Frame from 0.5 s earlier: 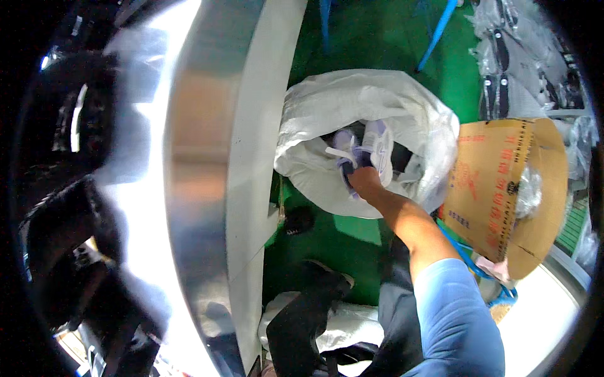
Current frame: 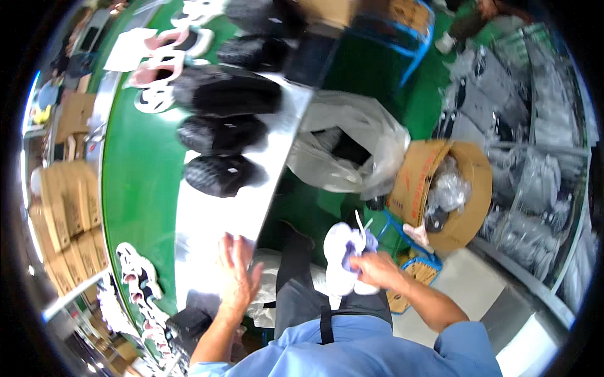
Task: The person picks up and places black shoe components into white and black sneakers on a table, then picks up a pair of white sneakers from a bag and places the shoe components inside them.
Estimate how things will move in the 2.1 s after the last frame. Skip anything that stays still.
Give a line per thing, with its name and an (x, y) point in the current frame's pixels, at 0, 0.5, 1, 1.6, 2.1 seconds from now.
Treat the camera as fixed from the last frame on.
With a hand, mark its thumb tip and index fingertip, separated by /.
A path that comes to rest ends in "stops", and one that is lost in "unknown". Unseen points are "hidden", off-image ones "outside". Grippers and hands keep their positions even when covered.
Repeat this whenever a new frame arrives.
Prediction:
pair of white and lavender sneakers: (350, 258) (193, 285) (173, 261) (193, 245) (198, 240)
black perforated insole: (226, 90) (226, 90) (226, 90) (216, 80) (195, 230)
left hand: (262, 268)/(243, 243) (206, 300)/(183, 287) (162, 264)/(143, 257) (182, 232)/(178, 238) (183, 217)/(188, 222)
right hand: (359, 273)/(356, 268) (226, 308)/(218, 305) (229, 178)/(234, 148) (226, 105)/(229, 64) (193, 242)/(205, 229)

